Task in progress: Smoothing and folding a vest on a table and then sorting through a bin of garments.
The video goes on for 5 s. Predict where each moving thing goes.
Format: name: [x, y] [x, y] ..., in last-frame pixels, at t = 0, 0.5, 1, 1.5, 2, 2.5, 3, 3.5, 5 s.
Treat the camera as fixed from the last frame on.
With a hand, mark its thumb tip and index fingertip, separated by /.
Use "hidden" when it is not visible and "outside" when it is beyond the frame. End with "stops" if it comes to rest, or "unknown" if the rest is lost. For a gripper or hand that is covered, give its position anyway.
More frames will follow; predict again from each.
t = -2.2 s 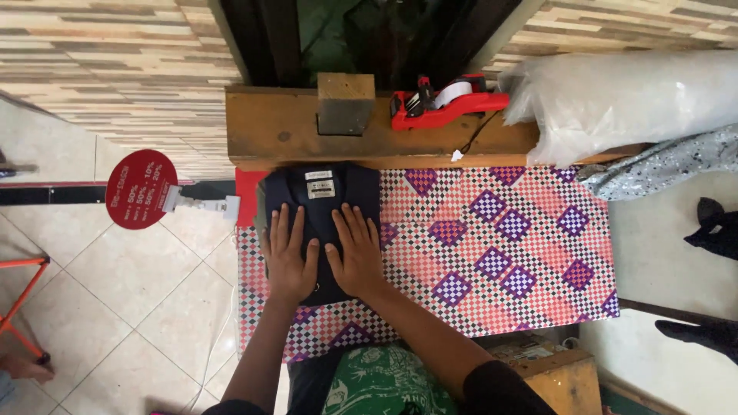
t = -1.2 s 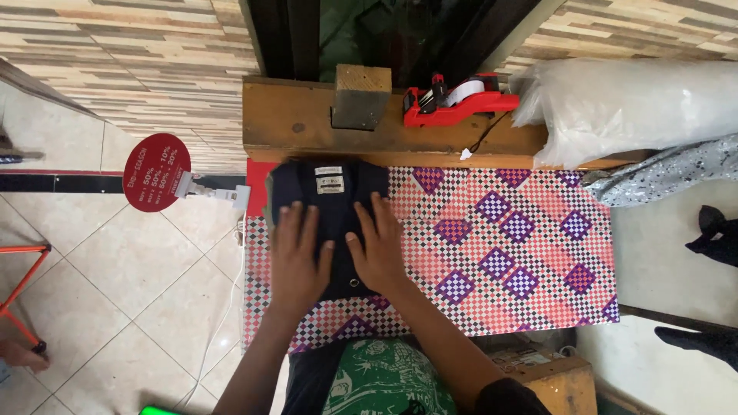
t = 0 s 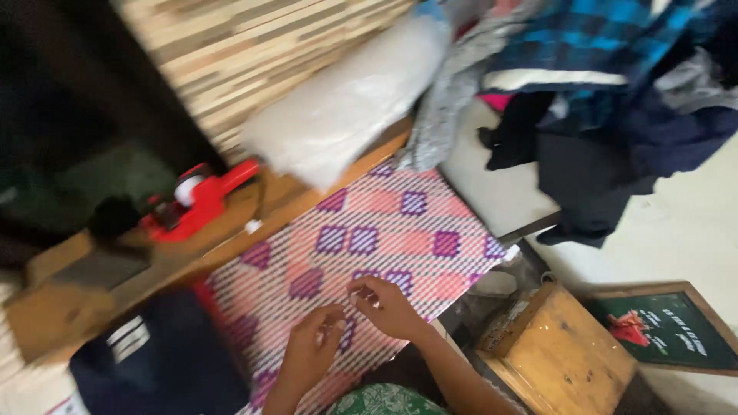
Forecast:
black jacket with white piping and red tie: hidden outside outside outside outside [707, 18] outside outside [713, 24]
left hand: [341, 324]/[343, 311] [489, 214]/[487, 202] [644, 107]/[656, 82] [672, 77]/[685, 45] [682, 88]/[655, 90] [590, 120]/[569, 122] [669, 72]/[631, 80] [651, 75]/[678, 32] [648, 91]/[682, 48]
right hand: [351, 297]/[346, 291] [494, 213]/[489, 201] [665, 98]/[692, 67] [727, 38]/outside outside/[737, 114] outside outside outside outside

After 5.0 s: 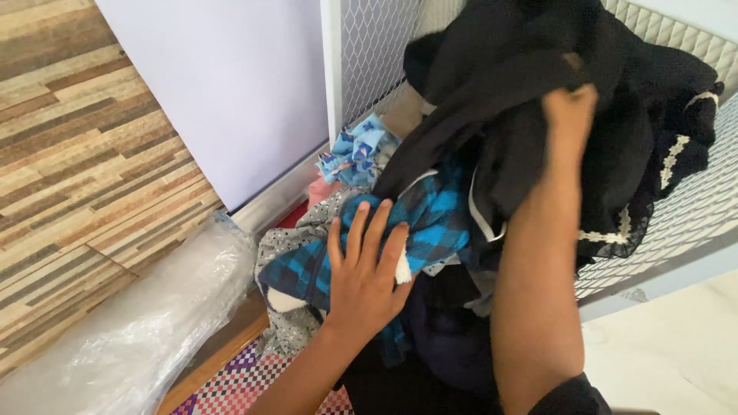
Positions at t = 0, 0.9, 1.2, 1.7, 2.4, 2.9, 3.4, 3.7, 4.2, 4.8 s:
black jacket with white piping and red tie: [519, 115] [466, 167] [439, 207] [417, 262] [399, 283] [401, 275] [374, 363] [345, 386] outside outside
left hand: [410, 262]/[409, 225] [360, 265]/[367, 200] [347, 299]/[342, 258] [341, 370]/[284, 287] [306, 393]/[289, 334] [321, 342]/[323, 272] [315, 343]/[329, 263] [309, 409]/[261, 337] outside outside
right hand: [554, 92]/[576, 83] [462, 230]/[481, 189] [430, 341]/[430, 291] [371, 383]/[358, 350] outside [383, 275]/[384, 264] outside outside outside outside

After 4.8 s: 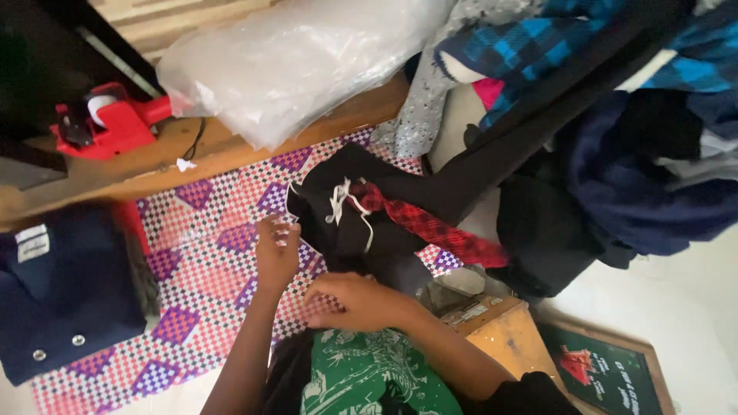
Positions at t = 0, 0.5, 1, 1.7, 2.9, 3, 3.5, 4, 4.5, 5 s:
black jacket with white piping and red tie: [363, 219] [371, 202] [344, 219] [295, 263] [310, 263] [313, 260] [309, 259] [309, 268] [300, 278] [290, 257]
left hand: [297, 225]/[277, 215] [353, 224]/[328, 218] [287, 232]/[270, 238] [241, 298]/[245, 267] [239, 277]/[225, 270] [245, 275]/[221, 261] [246, 260]/[221, 232] [287, 278]/[252, 235] [273, 273]/[276, 244] [258, 264]/[238, 228]
right hand: [309, 327]/[304, 304] [391, 231]/[390, 193] [301, 291]/[298, 251] [326, 258]/[340, 221] [350, 216]/[350, 191] [354, 197]/[377, 180] [351, 202]/[370, 181] [342, 251]/[372, 218] [324, 249]/[343, 215] [356, 220]/[367, 207]

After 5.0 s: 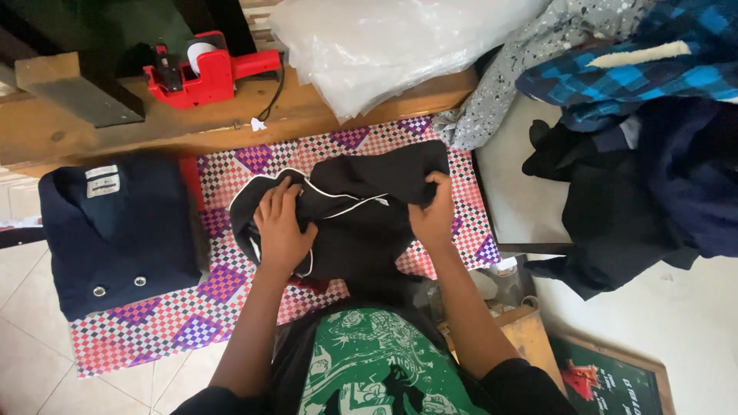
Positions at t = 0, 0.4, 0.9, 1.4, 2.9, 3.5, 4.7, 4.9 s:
left hand: [311, 228]/[299, 189] [334, 234]/[331, 195] [357, 233]/[358, 227] [353, 210]/[350, 207] [355, 220]/[350, 215] [362, 221]/[360, 220] [346, 217]/[346, 216] [348, 215]/[342, 212]
right hand: [412, 197]/[427, 184] [374, 209]/[368, 206] [366, 224]/[370, 214] [368, 221]/[365, 217] [365, 219]/[369, 217] [371, 217]/[377, 215] [368, 226]/[358, 210] [358, 229]/[365, 221]

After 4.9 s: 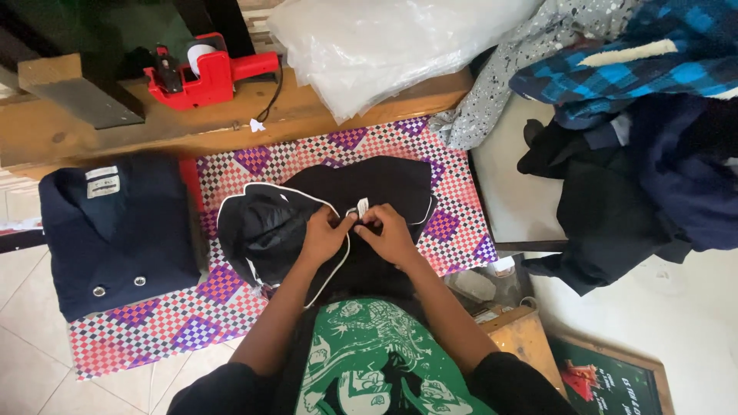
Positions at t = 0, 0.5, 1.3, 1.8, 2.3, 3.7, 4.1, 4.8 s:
black jacket with white piping and red tie: [334, 221] [331, 246] [362, 264] [355, 206] [336, 210] [333, 228] [342, 237] [339, 238]
left hand: [348, 216]/[341, 213] [318, 250]/[321, 274] [346, 290]/[334, 275] [303, 211]/[301, 193] [292, 237]/[293, 211] [363, 295]/[358, 284] [321, 255]/[292, 211] [305, 193]/[285, 184]
right hand: [358, 228]/[365, 221] [380, 236]/[403, 189] [382, 282]/[382, 229] [404, 196]/[411, 172] [412, 211]/[410, 191] [392, 244]/[395, 203] [424, 211]/[415, 193] [388, 218]/[376, 174]

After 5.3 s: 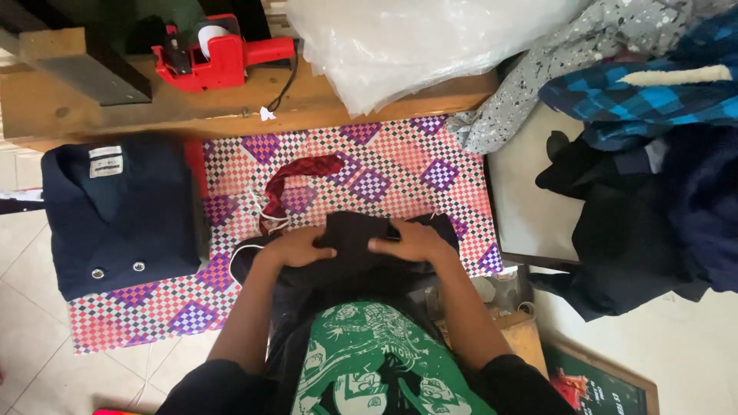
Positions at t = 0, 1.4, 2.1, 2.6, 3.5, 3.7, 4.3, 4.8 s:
black jacket with white piping and red tie: [346, 254] [350, 233] [345, 218] [343, 204] [351, 210] [349, 210] stops
left hand: [345, 251]/[332, 240] [330, 210]/[287, 177] [280, 173]/[282, 166] [342, 222]/[323, 185] [339, 212]/[310, 174] [335, 216]/[316, 182] [406, 239]/[388, 212] [409, 209]/[404, 203]
right hand: [368, 245]/[391, 227] [428, 203]/[432, 193] [437, 175]/[435, 168] [399, 205]/[421, 169] [431, 211]/[459, 184] [433, 205]/[449, 197] [424, 213]/[439, 193] [427, 220]/[422, 205]

